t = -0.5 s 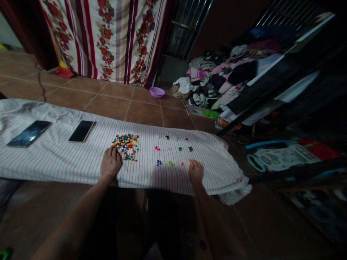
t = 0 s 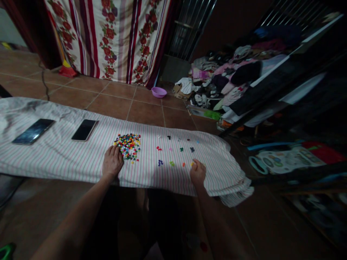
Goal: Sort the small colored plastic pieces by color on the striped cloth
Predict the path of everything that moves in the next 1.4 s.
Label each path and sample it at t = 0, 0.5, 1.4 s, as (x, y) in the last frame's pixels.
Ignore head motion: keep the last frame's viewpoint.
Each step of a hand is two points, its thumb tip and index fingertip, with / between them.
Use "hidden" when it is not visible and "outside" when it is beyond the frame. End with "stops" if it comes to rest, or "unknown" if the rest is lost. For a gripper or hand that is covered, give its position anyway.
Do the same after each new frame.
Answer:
right hand: (195, 164)/(192, 161) (165, 158)/(162, 156) (136, 153)/(135, 154)

